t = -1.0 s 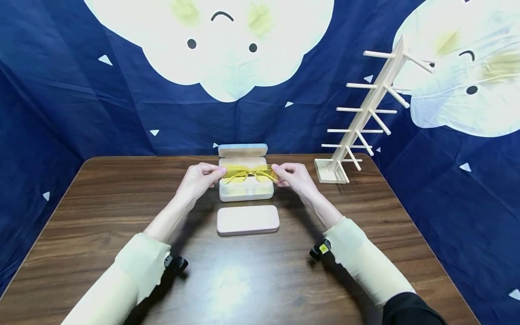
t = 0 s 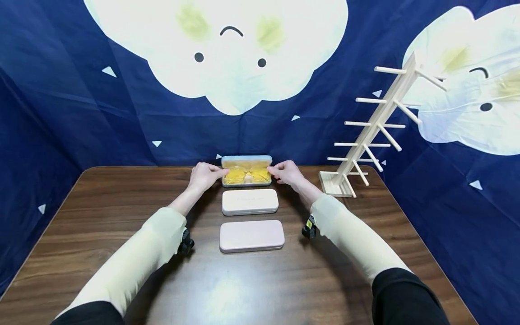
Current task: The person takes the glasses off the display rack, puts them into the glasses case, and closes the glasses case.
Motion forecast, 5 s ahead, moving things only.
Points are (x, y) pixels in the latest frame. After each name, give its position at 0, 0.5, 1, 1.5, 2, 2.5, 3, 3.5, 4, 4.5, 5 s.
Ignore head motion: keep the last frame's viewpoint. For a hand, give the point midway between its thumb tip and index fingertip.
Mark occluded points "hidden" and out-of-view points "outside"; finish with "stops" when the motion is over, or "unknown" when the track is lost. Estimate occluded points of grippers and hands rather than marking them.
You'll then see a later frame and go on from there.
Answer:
left hand: (219, 173) (218, 173) (217, 173) (217, 169) (216, 160) (218, 160) (219, 163) stops
right hand: (261, 171) (260, 172) (259, 172) (264, 166) (262, 159) (260, 161) (259, 163) stops

